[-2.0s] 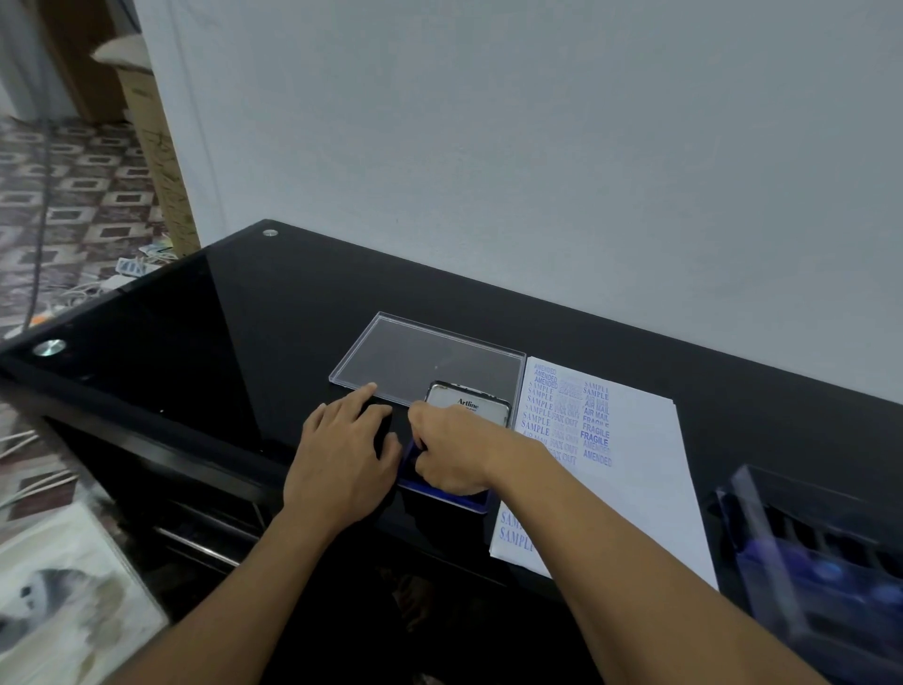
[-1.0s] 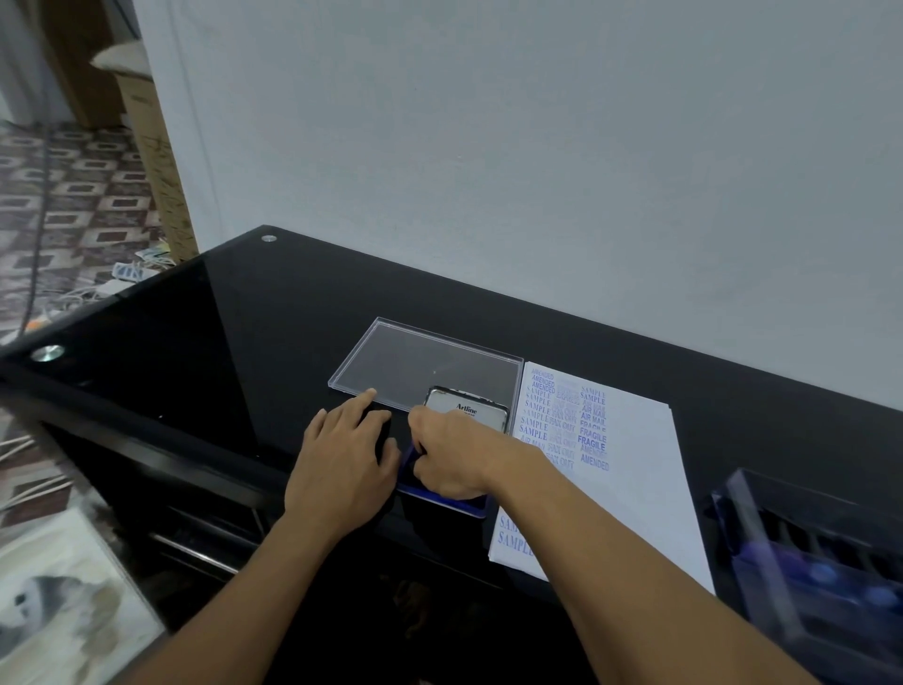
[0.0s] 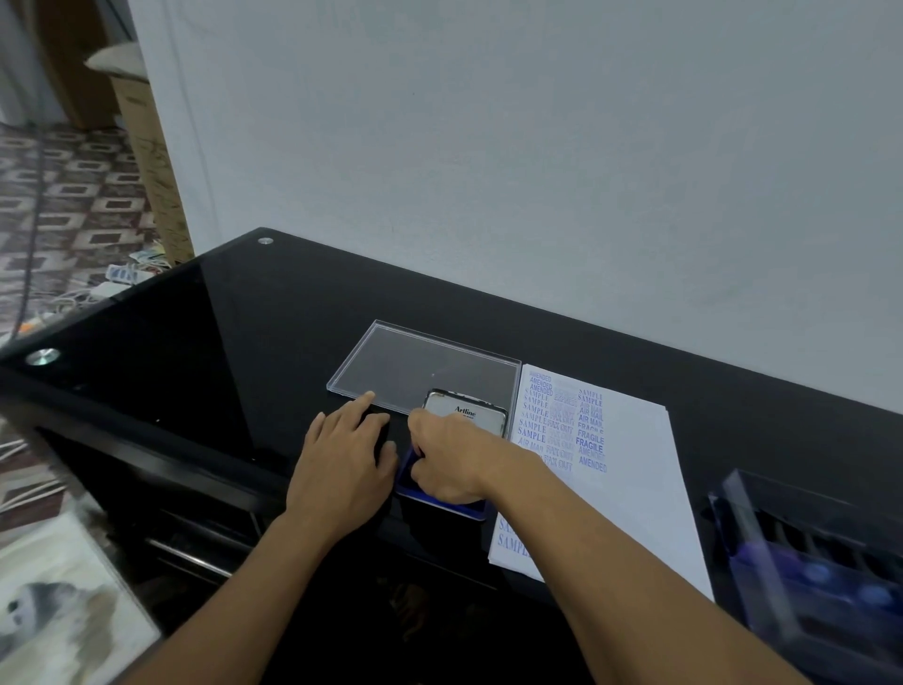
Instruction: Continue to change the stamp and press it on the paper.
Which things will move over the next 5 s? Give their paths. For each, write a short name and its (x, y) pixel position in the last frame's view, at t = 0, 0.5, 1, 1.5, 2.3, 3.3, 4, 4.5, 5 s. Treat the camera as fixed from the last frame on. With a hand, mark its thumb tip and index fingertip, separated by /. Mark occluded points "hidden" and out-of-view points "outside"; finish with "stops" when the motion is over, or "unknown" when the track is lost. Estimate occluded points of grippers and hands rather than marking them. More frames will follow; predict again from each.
rubber stamp with blue handle: (418, 455) (418, 457) (424, 442) (590, 414) (610, 461) (588, 466) (583, 466) (582, 467) hidden
left hand: (387, 441)/(383, 417) (386, 433)/(386, 408) (397, 398)/(398, 372) (502, 396)/(504, 364) (568, 475)/(563, 422) (565, 489)/(556, 435) stops
right hand: (420, 460)/(418, 447) (419, 462)/(419, 447) (423, 451)/(428, 440) (588, 414)/(589, 421) (608, 443)/(614, 453) (585, 453)/(597, 455) stops

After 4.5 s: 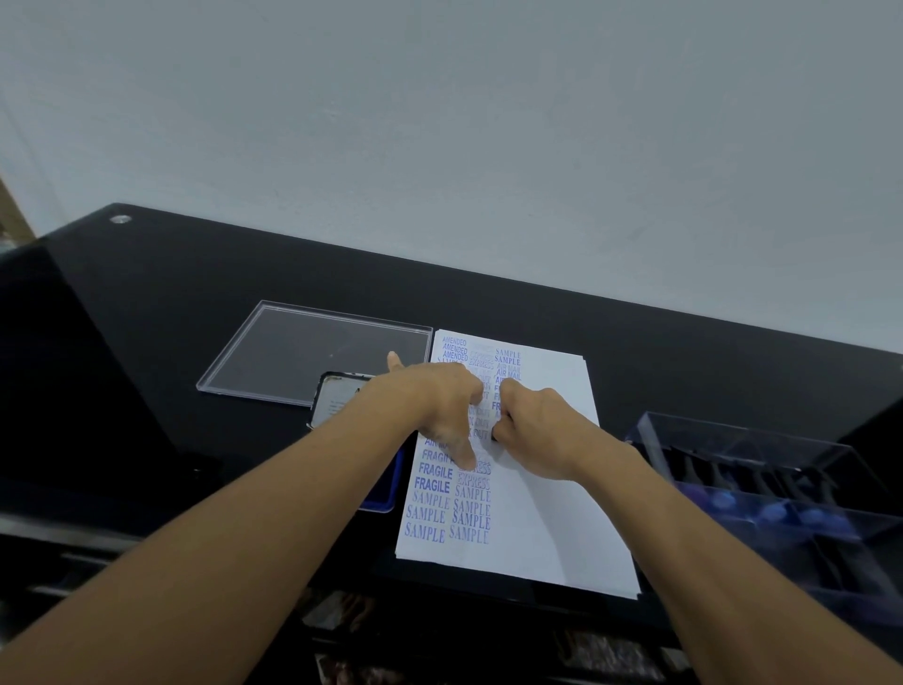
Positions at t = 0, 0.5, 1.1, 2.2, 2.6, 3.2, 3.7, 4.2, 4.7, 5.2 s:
rubber stamp with blue handle: (495, 434) hidden hidden hidden hidden hidden (558, 385) (625, 397) (733, 441) (737, 510)
left hand: (477, 466)/(475, 400) (476, 467)/(474, 401) (476, 467)/(476, 400) (475, 470)/(475, 403) (477, 469)/(476, 403) (475, 468)/(475, 401) (484, 446)/(480, 388) (466, 353)/(467, 336) (527, 377)/(526, 358) (667, 515)/(658, 483)
right hand: (495, 417)/(503, 414) (498, 419)/(503, 417) (497, 419)/(503, 417) (492, 419)/(501, 413) (497, 420)/(503, 416) (498, 421)/(506, 416) (565, 364)/(569, 378) (650, 365)/(644, 376) (737, 423)/(722, 437) (769, 505)/(730, 506)

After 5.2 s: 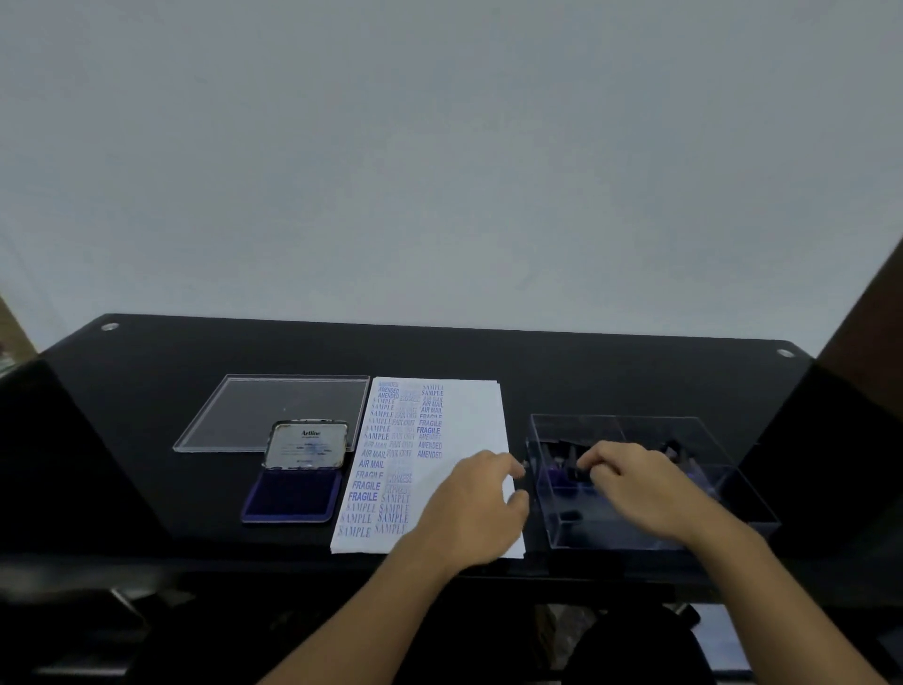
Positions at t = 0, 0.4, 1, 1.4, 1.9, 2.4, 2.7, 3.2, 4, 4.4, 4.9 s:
rubber stamp with blue handle: (577, 472) (575, 507) (575, 524) (575, 524) (575, 524) (575, 524) (575, 524) (575, 524) hidden hidden hidden
rubber stamp with purple handle: hidden (717, 499) hidden hidden hidden (691, 497) (664, 459) (512, 420) (292, 446) (260, 454) (240, 471)
left hand: (521, 482)/(522, 462) (535, 513)/(537, 489) (549, 486)/(554, 467) (625, 505)/(613, 466) (629, 512)/(604, 463) (611, 498)/(595, 460) (555, 457)/(547, 426) (406, 408)/(400, 382) (233, 452)/(226, 427) (235, 465)/(225, 433) (234, 468)/(224, 436)
right hand: (598, 464)/(577, 471) (576, 499)/(571, 491) (630, 468)/(614, 477) (691, 496)/(694, 517) (683, 505)/(683, 524) (675, 498)/(687, 502) (663, 456)/(679, 459) (501, 406)/(521, 418) (306, 429)/(314, 436) (273, 436)/(284, 446) (251, 443)/(272, 448)

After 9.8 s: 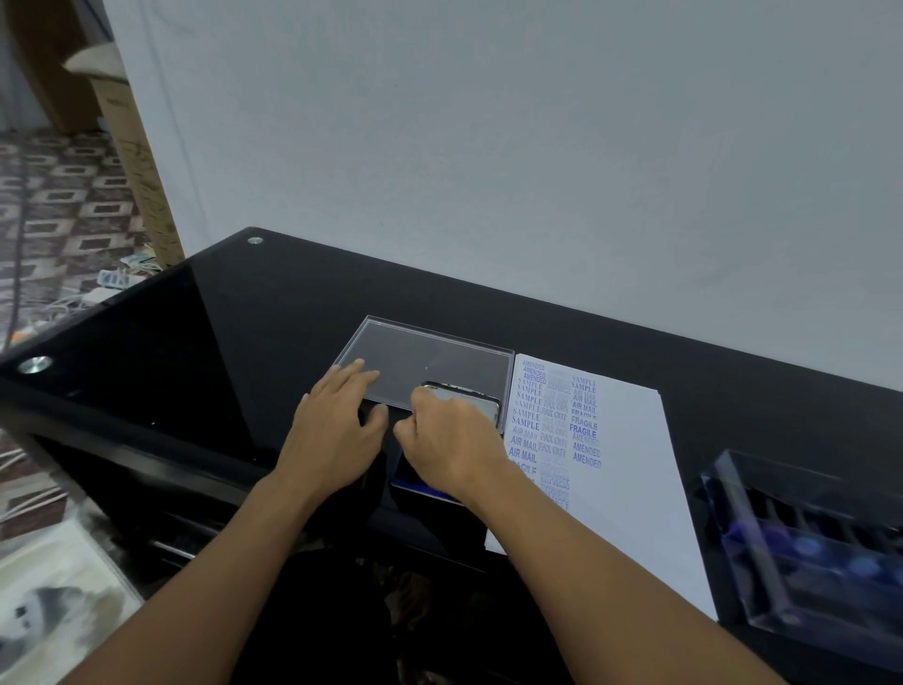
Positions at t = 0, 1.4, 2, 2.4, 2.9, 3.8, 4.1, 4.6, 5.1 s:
rubber stamp with purple handle: hidden (611, 445) (594, 460) (587, 460) (580, 464) (576, 468) hidden hidden hidden
left hand: (378, 405)/(373, 369) (556, 419)/(576, 396) (535, 446)/(560, 425) (535, 448)/(558, 436) (543, 451)/(562, 432) (551, 455)/(563, 432) (549, 456)/(563, 429) stops
right hand: (411, 413)/(424, 420) (622, 405)/(623, 436) (593, 422)/(604, 445) (587, 426)/(597, 445) (590, 435)/(604, 453) (580, 426)/(587, 438) (580, 426)/(588, 437) (581, 428)/(593, 439) (574, 436)/(593, 445)

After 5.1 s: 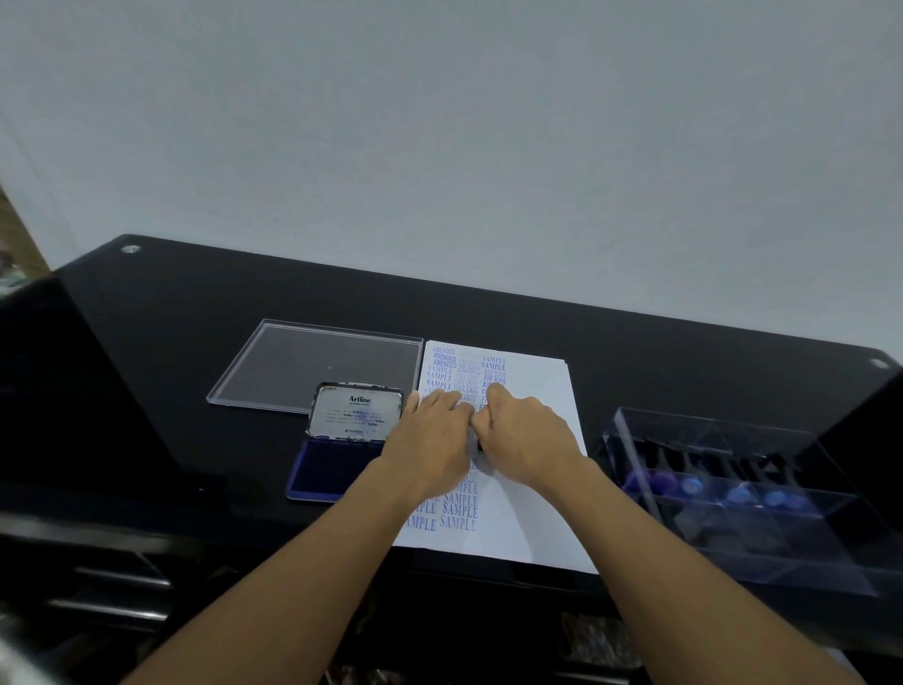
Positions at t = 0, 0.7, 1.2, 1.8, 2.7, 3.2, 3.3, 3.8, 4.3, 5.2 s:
rubber stamp with purple handle: hidden (519, 392) (518, 393) (468, 377) (318, 422) hidden hidden hidden hidden hidden
left hand: (458, 436)/(472, 405) (418, 389)/(434, 361) (419, 385)/(430, 358) (357, 372)/(363, 340) (266, 440)/(255, 399) (269, 442)/(257, 405) stops
right hand: (478, 417)/(498, 422) (524, 359)/(530, 375) (526, 360)/(531, 377) (469, 341)/(479, 360) (303, 407)/(324, 424) (301, 416)/(321, 430) stops

